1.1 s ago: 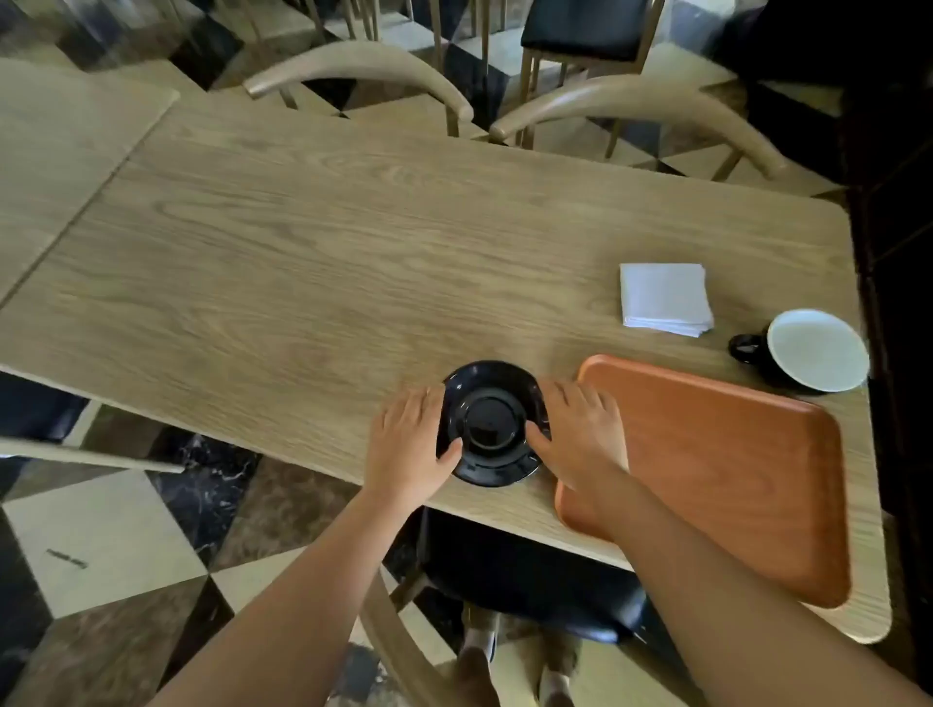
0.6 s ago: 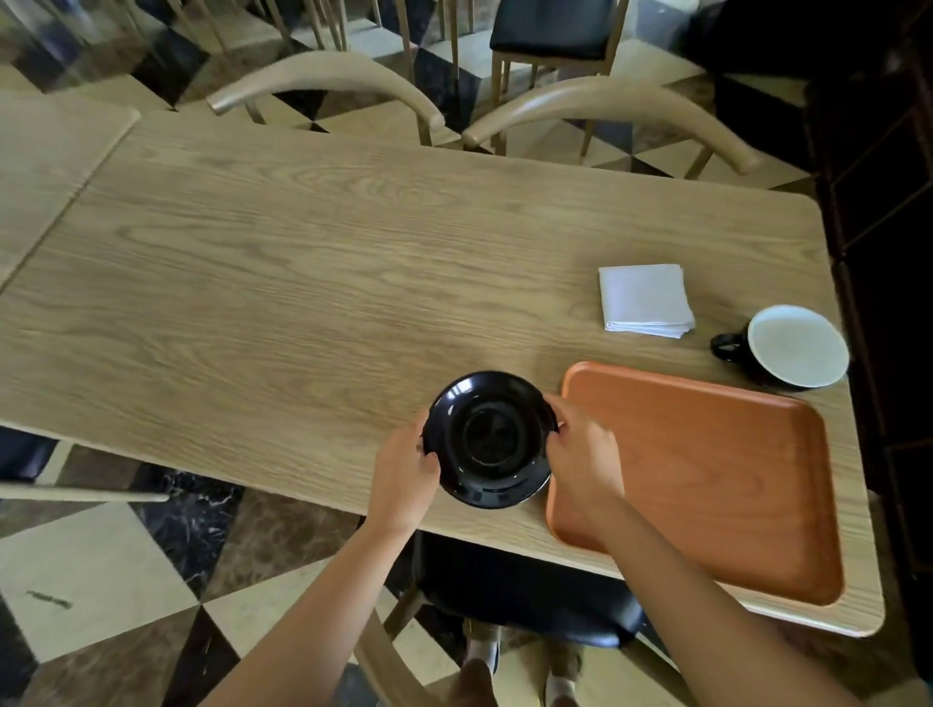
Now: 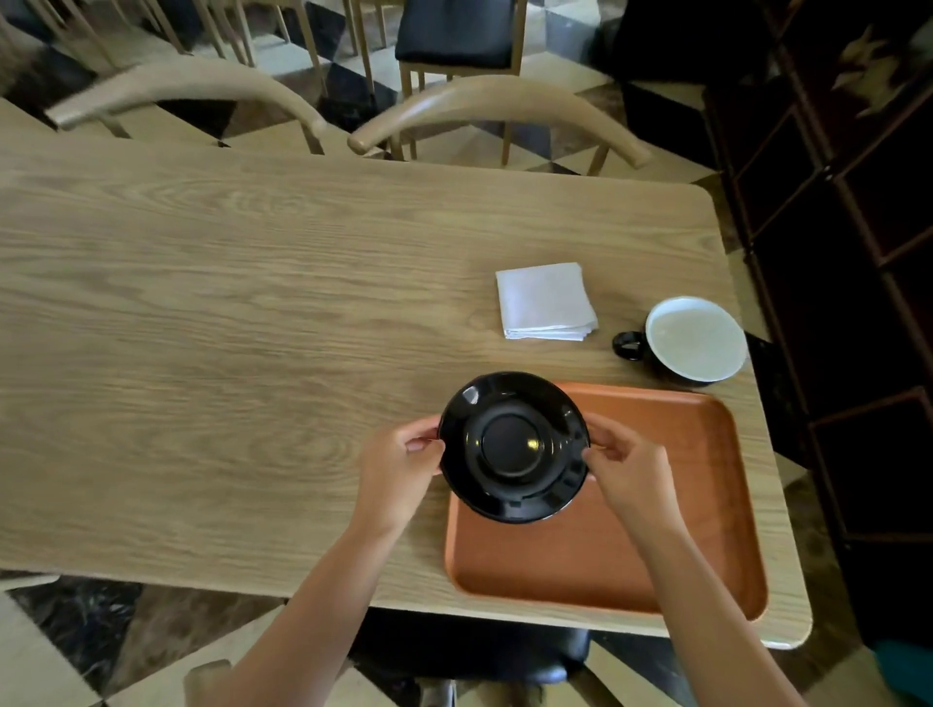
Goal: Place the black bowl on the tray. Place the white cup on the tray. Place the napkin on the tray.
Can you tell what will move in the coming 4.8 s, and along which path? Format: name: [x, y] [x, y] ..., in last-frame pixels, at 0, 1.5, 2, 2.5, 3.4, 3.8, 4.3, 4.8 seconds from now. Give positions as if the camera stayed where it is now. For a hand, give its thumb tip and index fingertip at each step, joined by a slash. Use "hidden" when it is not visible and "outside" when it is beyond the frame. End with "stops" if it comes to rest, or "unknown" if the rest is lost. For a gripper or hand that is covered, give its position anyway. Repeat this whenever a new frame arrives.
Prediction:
white cup with black exterior: [692, 341] [690, 339] [727, 377] [707, 423] stops
folded white napkin: [545, 302] [545, 302] [545, 302] [545, 302] [545, 302] [546, 300] [547, 303] [666, 389]
left hand: [433, 447]/[449, 419] [652, 367]/[653, 337] [685, 408]/[674, 387] [657, 452]/[654, 429] [560, 336]/[551, 292] [523, 318]/[492, 296] [505, 309]/[508, 289] [569, 401]/[549, 360]
right hand: [583, 454]/[568, 419] [715, 405]/[722, 378] [759, 426]/[762, 412] [741, 471]/[738, 456] [656, 335]/[662, 295] [576, 313]/[594, 290] [582, 319]/[577, 296] [687, 403]/[718, 360]

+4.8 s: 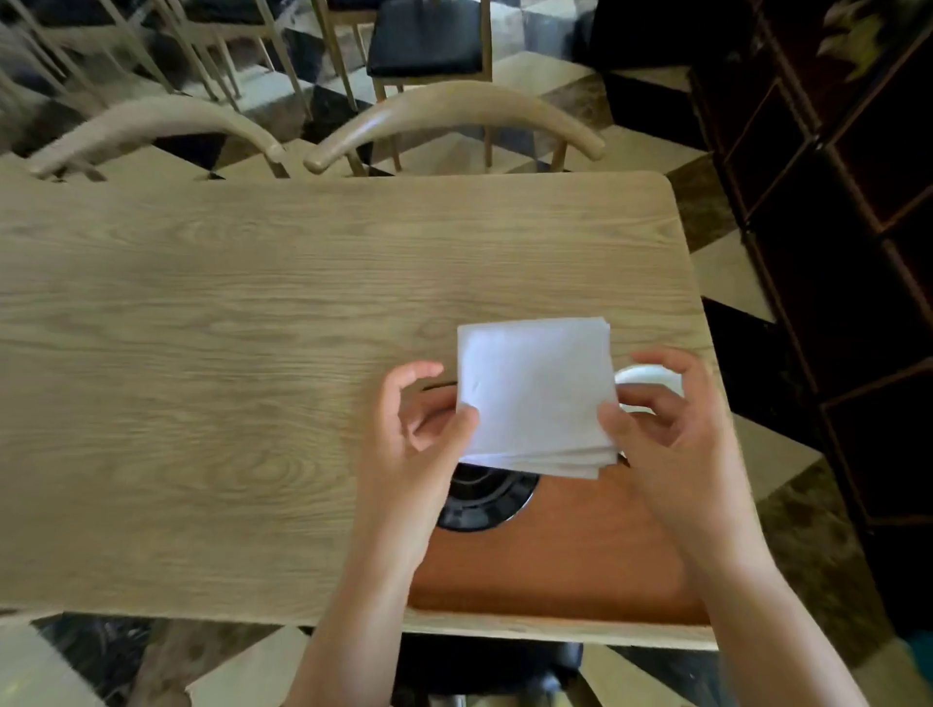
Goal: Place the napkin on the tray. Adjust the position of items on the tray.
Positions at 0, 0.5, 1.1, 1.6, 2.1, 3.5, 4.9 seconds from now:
folded white napkin: [535, 395] [661, 577] [659, 569] [653, 590] [673, 649] [673, 649] [678, 595]
left hand: [479, 410]/[452, 369] [574, 583]/[596, 550] [580, 584]/[588, 539] [601, 643]/[596, 561] [487, 571]/[476, 510] [552, 505]/[534, 447] [623, 605]/[644, 551]
right hand: [601, 403]/[624, 356] [683, 598]/[676, 559] [681, 587]/[667, 545] [659, 623]/[651, 563] [538, 568]/[533, 506] [605, 492]/[608, 445] [673, 593]/[667, 525]

